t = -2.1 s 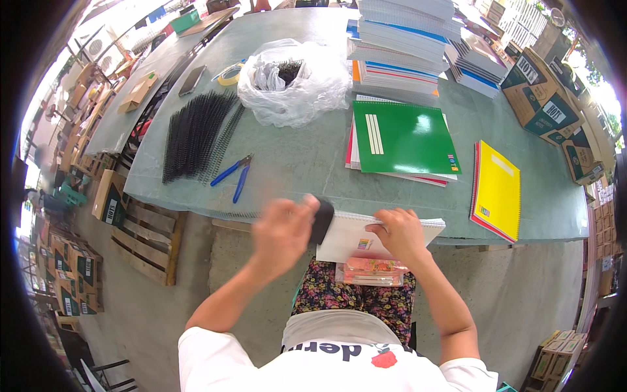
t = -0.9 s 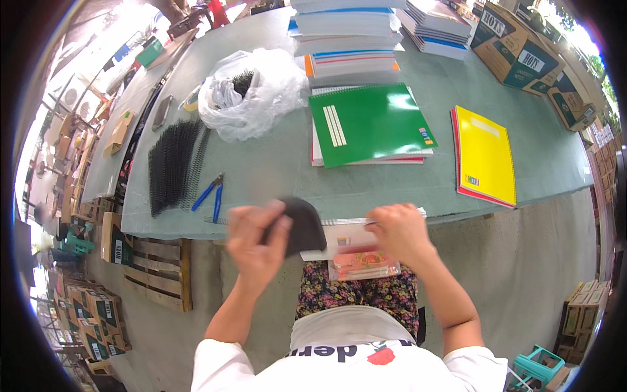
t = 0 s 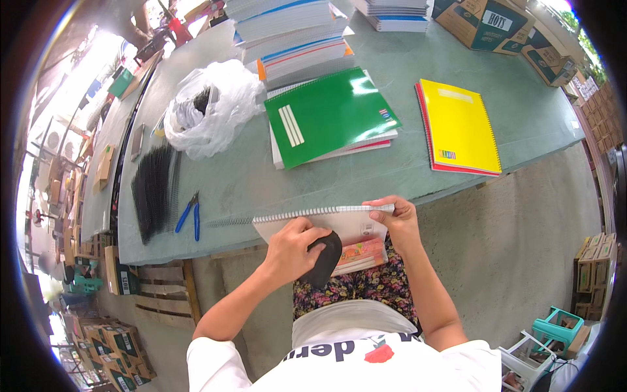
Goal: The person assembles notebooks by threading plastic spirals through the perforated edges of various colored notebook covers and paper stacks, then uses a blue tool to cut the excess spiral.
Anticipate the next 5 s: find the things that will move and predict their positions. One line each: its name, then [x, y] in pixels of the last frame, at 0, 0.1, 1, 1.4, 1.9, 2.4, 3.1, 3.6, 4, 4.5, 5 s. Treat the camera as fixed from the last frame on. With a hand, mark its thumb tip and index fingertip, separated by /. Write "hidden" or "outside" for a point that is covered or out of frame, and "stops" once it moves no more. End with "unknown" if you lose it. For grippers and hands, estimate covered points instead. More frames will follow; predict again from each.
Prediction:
dark rubber pad: [324, 259] [305, 215] [351, 220] [253, 168] [235, 182] stops
blue cutting pliers: [190, 214] [190, 214] [190, 214] [190, 214] [190, 214] [190, 214] [224, 229] [256, 243] [255, 255] [230, 244] [168, 97]
cream white notebook: [328, 231] [338, 227] [329, 236] [319, 235] [320, 234] [315, 233] [312, 233] [309, 237] [313, 235] [314, 234] [326, 230]
black spiral coil: [276, 217] [333, 207] [277, 224] [305, 218] [308, 216] [309, 211] [313, 204] [313, 207] [318, 206] [320, 205] [313, 209]
left hand: [318, 242]/[327, 233] [312, 226]/[316, 212] [346, 214]/[357, 198] [240, 155]/[234, 144] [365, 206]/[364, 202] [386, 218]/[386, 209] [208, 232]/[204, 217] [262, 250]/[265, 244] [264, 250]/[269, 251] [250, 243]/[251, 245] [178, 94]/[176, 94]
right hand: [370, 213]/[370, 204] [377, 209]/[374, 202] [388, 201]/[367, 202] [362, 209]/[358, 201] [370, 213]/[366, 210] [382, 216]/[381, 216] [269, 223]/[261, 206] [265, 222]/[251, 216] [270, 219]/[269, 209] [271, 221]/[269, 211] [320, 219]/[320, 208]

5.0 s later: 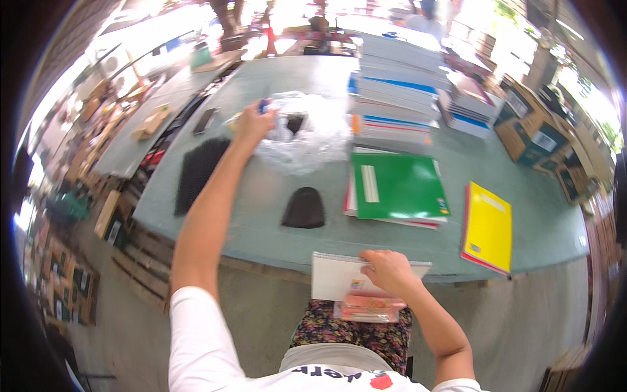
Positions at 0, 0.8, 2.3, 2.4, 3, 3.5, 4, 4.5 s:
blue cutting pliers: [263, 107] [238, 216] [248, 210] stops
cream white notebook: [362, 278] [487, 227] [480, 222] stops
light blue notebook: hidden hidden hidden hidden hidden [390, 149] [379, 287] [373, 279]
dark blue notebook: hidden hidden hidden hidden hidden [423, 185] [386, 275] [378, 254]
green notebook: [399, 186] [399, 186] [399, 186] [399, 186] [392, 181] [391, 225] [387, 267] [380, 247]
black spiral coil: [358, 258] [463, 209] [458, 215] stops
left hand: [274, 110]/[268, 108] [229, 208]/[225, 202] [247, 220]/[244, 216] [257, 227]/[255, 223] [256, 242]/[254, 238] [345, 244]/[343, 233] [335, 289]/[335, 276] [330, 289]/[327, 273]
right hand: [357, 268]/[358, 260] [454, 213]/[458, 210] [351, 215]/[338, 201] [353, 213]/[342, 201] [355, 213]/[340, 203] [427, 140]/[422, 106] [405, 299]/[409, 287] [409, 305]/[407, 291]

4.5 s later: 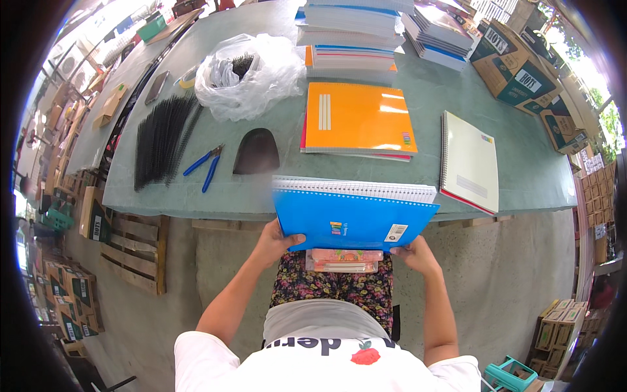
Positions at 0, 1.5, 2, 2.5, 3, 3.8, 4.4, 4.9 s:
light blue notebook: [351, 221] [341, 224] [347, 234] [348, 227] [341, 225] [329, 225] [333, 225] [334, 228]
dark blue notebook: [353, 193] [352, 199] [349, 203] [349, 203] [349, 203] [349, 203] [349, 203] [331, 203]
green notebook: [355, 185] [356, 195] [350, 192] [350, 192] [350, 192] [350, 192] [350, 192] [334, 197]
black spiral coil: hidden [153, 152] [198, 186] [263, 230] [228, 249] [259, 259] [253, 258] [270, 225]
pink plastic packet: [344, 260] [344, 260] [344, 260] [344, 260] [344, 260] [344, 260] [329, 262] [334, 256]
left hand: [303, 236]/[299, 219] [148, 157]/[146, 162] [116, 192]/[111, 173] [272, 236]/[262, 210] [260, 231]/[254, 224] [272, 220]/[268, 217] [271, 220]/[267, 218] [291, 224]/[278, 212]
right hand: [393, 251]/[389, 235] [304, 210]/[300, 190] [306, 227]/[301, 214] [297, 225]/[297, 204] [277, 218]/[292, 207] [328, 217]/[339, 207] [350, 263]/[342, 250] [392, 191]/[398, 188]

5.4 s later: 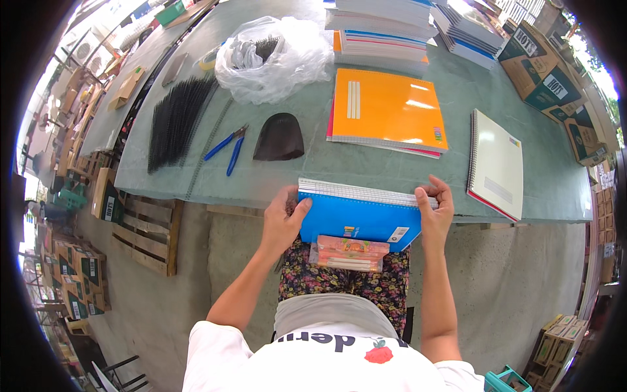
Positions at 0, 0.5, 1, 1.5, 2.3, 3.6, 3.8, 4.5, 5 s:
black spiral coil: [290, 206] hidden hidden hidden hidden [242, 252] [242, 261] [262, 219] [248, 213]
left hand: [308, 199]/[301, 189] [312, 208]/[303, 192] [299, 206]/[292, 179] [305, 216]/[291, 190] [276, 226]/[266, 206] [290, 211]/[287, 207] [289, 213]/[287, 208] [267, 225]/[266, 216] [279, 133]/[271, 111]
right hand: [417, 189]/[426, 182] [433, 195]/[430, 194] [405, 195]/[419, 180] [421, 186]/[422, 178] [319, 221]/[315, 210] [306, 209]/[303, 202] [309, 209]/[303, 202] [290, 210]/[296, 204] [289, 215]/[288, 202]

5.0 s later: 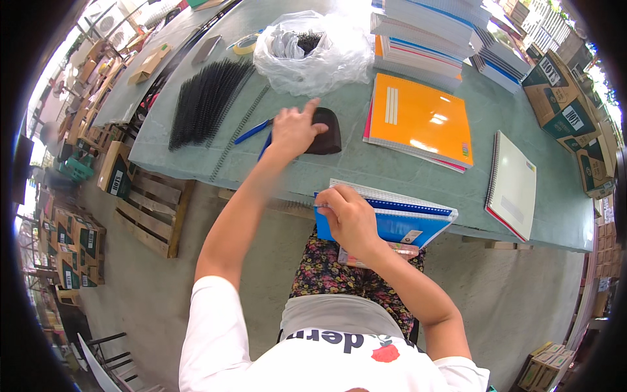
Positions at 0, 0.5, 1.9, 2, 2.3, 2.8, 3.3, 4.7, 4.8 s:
dark rubber pad: [321, 132] [305, 204] [361, 247] [370, 238] [383, 204] [406, 218] [422, 241] [337, 134] [337, 134]
light blue notebook: [381, 226] [383, 218] [413, 223] [419, 226] [423, 224] [443, 225] [434, 227] [390, 229] [382, 231]
black spiral coil: [279, 204] [247, 182] [314, 195] [311, 198] [375, 209] [325, 194] [353, 203] [371, 212] [361, 210]
left hand: [314, 129]/[309, 105] [302, 209]/[306, 193] [357, 235]/[366, 229] [359, 226]/[369, 218] [361, 197]/[371, 182] [389, 211]/[402, 199] [413, 231]/[427, 221] [304, 148]/[306, 112] [250, 155]/[249, 124]
right hand: [320, 211]/[322, 198] [392, 221]/[396, 216] [421, 243]/[420, 232] [422, 240]/[421, 230] [419, 237]/[418, 228] [445, 222]/[419, 223] [439, 225]/[415, 224] [441, 230]/[431, 223] [402, 227]/[398, 216]

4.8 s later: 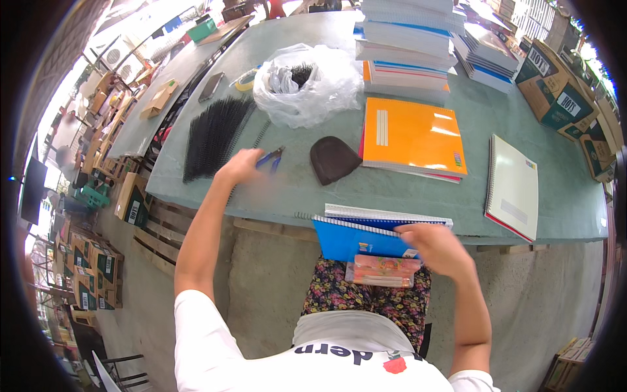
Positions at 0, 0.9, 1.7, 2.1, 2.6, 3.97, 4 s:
blue cutting pliers: [266, 161] [310, 243] [310, 249] [304, 197] [282, 160] [281, 167] [281, 167]
light blue notebook: [372, 243] [371, 235] [378, 237] [384, 245] [566, 198] [550, 211] [550, 211]
dark blue notebook: [384, 224] [384, 224] [384, 224] [384, 224] [384, 224] [398, 246] [398, 247]
green notebook: [388, 215] [388, 215] [388, 215] [388, 215] [388, 215] [400, 225] [400, 225]
black spiral coil: [364, 227] [384, 223] [387, 224] [389, 240] [585, 128] [561, 216] [561, 216]
black spiral coil: [251, 150] [251, 150] [251, 150] [251, 150] hidden [242, 255] [245, 260]
left hand: [262, 182]/[260, 153] [312, 252]/[316, 244] [321, 250]/[323, 248] [317, 212]/[311, 203] [287, 167]/[275, 154] [237, 198]/[240, 198] [255, 201]/[257, 203]
right hand: [403, 241]/[400, 231] [329, 219]/[318, 210] [331, 223]/[335, 216] [335, 243]/[329, 231] [590, 223]/[594, 219] [357, 240]/[346, 226] [358, 240]/[347, 227]

